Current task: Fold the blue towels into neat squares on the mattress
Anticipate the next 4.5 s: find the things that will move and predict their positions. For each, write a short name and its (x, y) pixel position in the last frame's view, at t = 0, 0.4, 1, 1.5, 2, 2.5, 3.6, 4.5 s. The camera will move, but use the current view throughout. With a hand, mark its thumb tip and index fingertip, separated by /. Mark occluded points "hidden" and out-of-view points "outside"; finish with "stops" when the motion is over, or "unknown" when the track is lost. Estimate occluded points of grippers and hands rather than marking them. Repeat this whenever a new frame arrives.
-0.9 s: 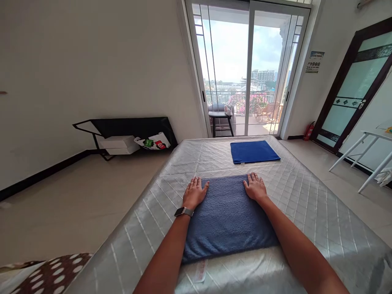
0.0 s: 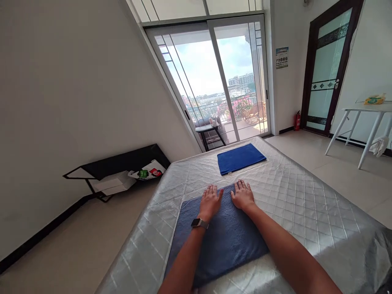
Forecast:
left hand: (220, 195)/(215, 189) (211, 203)/(209, 196) (198, 203)/(191, 199) (199, 203)/(191, 199) (199, 203)/(191, 199) (198, 204)/(191, 199) (198, 204)/(191, 199) (217, 193)/(211, 189)

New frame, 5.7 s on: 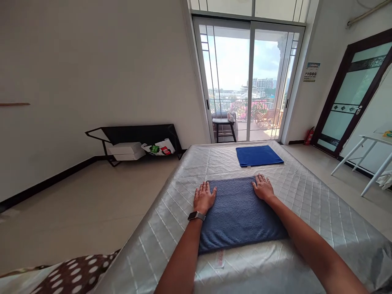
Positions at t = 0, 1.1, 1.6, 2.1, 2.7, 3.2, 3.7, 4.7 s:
left hand: (215, 188)/(208, 183) (259, 199)/(256, 189) (219, 201)/(211, 193) (220, 201)/(213, 194) (234, 205)/(230, 195) (242, 220)/(240, 207) (213, 234)/(210, 219) (214, 231)/(212, 216)
right hand: (254, 182)/(256, 175) (257, 195)/(258, 186) (257, 194)/(258, 184) (263, 211)/(263, 199) (264, 219)/(264, 204) stops

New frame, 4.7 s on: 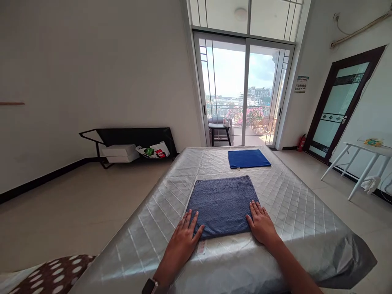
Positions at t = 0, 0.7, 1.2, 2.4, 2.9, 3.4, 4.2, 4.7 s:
left hand: (199, 227)/(199, 213) (200, 227)/(205, 215) (201, 228)/(204, 215) (242, 217)/(243, 206) (201, 226)/(197, 212) stops

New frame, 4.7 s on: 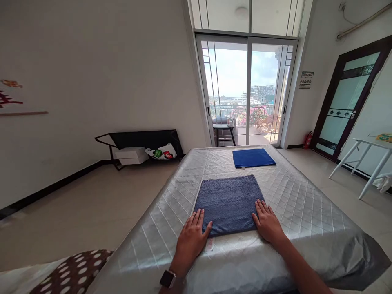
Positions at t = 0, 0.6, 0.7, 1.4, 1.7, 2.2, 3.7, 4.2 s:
left hand: (210, 222)/(204, 210) (211, 221)/(207, 208) (211, 222)/(207, 209) (211, 226)/(206, 212) (211, 229)/(204, 215) (234, 219)/(232, 205) (208, 212)/(208, 204) (219, 202)/(214, 194)
right hand: (253, 213)/(254, 201) (253, 213)/(253, 201) (253, 213)/(254, 201) (252, 214)/(254, 202) (253, 216)/(254, 204) (252, 216)/(253, 203) (248, 192)/(250, 184) (248, 193)/(250, 185)

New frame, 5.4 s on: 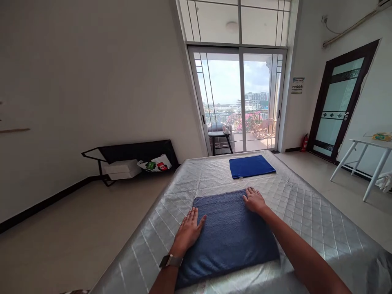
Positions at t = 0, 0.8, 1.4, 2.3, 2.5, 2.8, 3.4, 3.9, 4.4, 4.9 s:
left hand: (203, 217)/(196, 209) (242, 202)/(244, 193) (208, 205)/(203, 198) (204, 204)/(199, 198) (208, 199)/(205, 194) (243, 199)/(243, 193) (210, 203)/(209, 197) (211, 203)/(209, 196) (209, 204)/(209, 196) (244, 202)/(243, 193)

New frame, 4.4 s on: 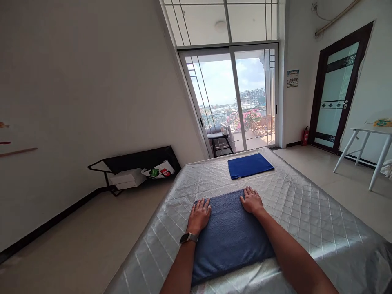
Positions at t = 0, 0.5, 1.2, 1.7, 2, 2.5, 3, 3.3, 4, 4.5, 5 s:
left hand: (209, 206)/(209, 199) (244, 202)/(242, 193) (207, 204)/(202, 199) (207, 205)/(204, 199) (208, 202)/(204, 197) (241, 214)/(238, 204) (204, 226)/(197, 218) (204, 225)/(198, 217) (213, 227)/(208, 217) (237, 240)/(237, 225) (196, 259)/(194, 243)
right hand: (240, 195)/(244, 187) (242, 196)/(243, 188) (241, 195)/(244, 187) (246, 202)/(247, 194) (245, 210)/(249, 199) (246, 210)/(248, 198) (246, 209)/(249, 198) (251, 219)/(252, 206) (252, 236)/(253, 219) stops

